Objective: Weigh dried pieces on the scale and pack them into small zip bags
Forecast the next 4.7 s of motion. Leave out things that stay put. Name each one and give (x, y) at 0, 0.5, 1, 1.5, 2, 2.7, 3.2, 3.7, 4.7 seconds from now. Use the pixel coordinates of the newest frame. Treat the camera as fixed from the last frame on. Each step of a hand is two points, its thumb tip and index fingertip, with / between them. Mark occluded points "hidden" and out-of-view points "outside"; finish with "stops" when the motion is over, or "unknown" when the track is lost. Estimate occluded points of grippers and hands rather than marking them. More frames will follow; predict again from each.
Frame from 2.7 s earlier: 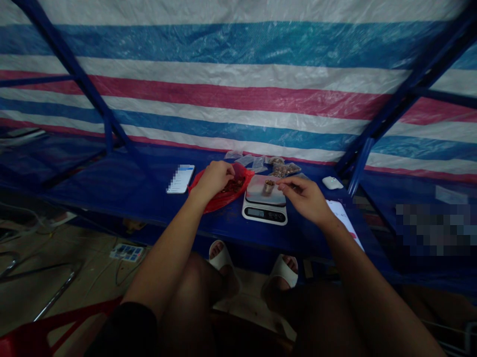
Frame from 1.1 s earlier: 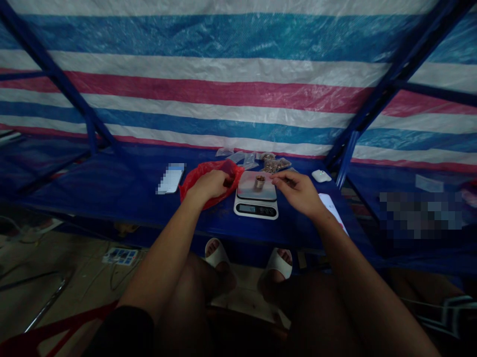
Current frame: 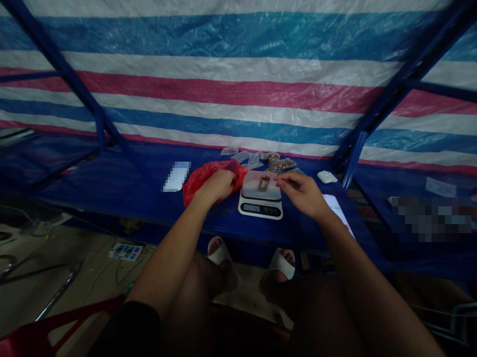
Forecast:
left hand: (232, 185)/(236, 188) (242, 170)/(248, 170) (266, 175)/(272, 176) (268, 174)/(275, 174) (238, 167)/(244, 166) (229, 188)/(235, 191) (225, 189)/(233, 191) (226, 185)/(232, 187) (267, 175)/(270, 178)

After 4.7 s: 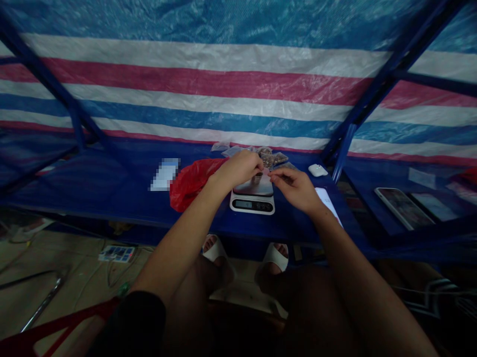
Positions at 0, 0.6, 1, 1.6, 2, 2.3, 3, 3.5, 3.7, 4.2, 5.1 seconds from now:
left hand: (258, 170)/(261, 173) (259, 162)/(263, 163) (213, 168)/(219, 170) (218, 178)/(219, 178) (225, 181)/(228, 182) (225, 175)/(229, 176) (226, 178)/(229, 180) (225, 174)/(228, 176) (224, 178)/(228, 180) (221, 173)/(226, 174) (152, 185)/(150, 176)

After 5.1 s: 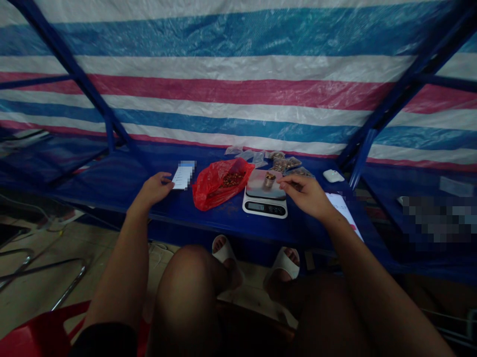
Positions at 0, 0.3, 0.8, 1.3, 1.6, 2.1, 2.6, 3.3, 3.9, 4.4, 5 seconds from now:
left hand: (172, 184)/(170, 176) (174, 165)/(176, 166) (229, 177)/(232, 179) (232, 179)/(235, 177) (231, 175)/(236, 175) (238, 164)/(243, 163) (268, 169)/(274, 170) (272, 171)/(279, 171) (273, 174)/(281, 174) (273, 175)/(280, 174) (268, 165)/(276, 165)
right hand: (278, 183)/(275, 185) (277, 183)/(275, 185) (278, 181)/(276, 182) (279, 182)/(276, 183) (280, 183)/(276, 183) (280, 182)/(276, 183) (282, 181)/(278, 182) (284, 180)/(278, 181) (293, 187)/(288, 187) (290, 183)/(286, 186) (275, 172)/(270, 174)

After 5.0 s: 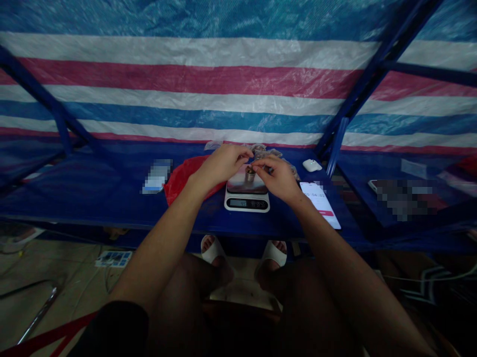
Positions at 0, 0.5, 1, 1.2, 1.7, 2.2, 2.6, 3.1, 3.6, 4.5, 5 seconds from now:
left hand: (245, 160)/(254, 160) (150, 171)/(150, 166) (148, 188)/(143, 177) (142, 184)/(140, 177) (145, 185)/(142, 178) (162, 174)/(161, 166) (201, 182)/(204, 182) (214, 177)/(219, 179) stops
right hand: (253, 167)/(249, 169) (257, 161)/(252, 164) (262, 163)/(257, 165) (265, 164)/(260, 165) (264, 167)/(259, 166) (257, 169)/(251, 170) (257, 172)/(250, 170) (258, 162)/(257, 164) (252, 163)/(250, 166) (265, 168)/(263, 168) (262, 165)/(260, 168)

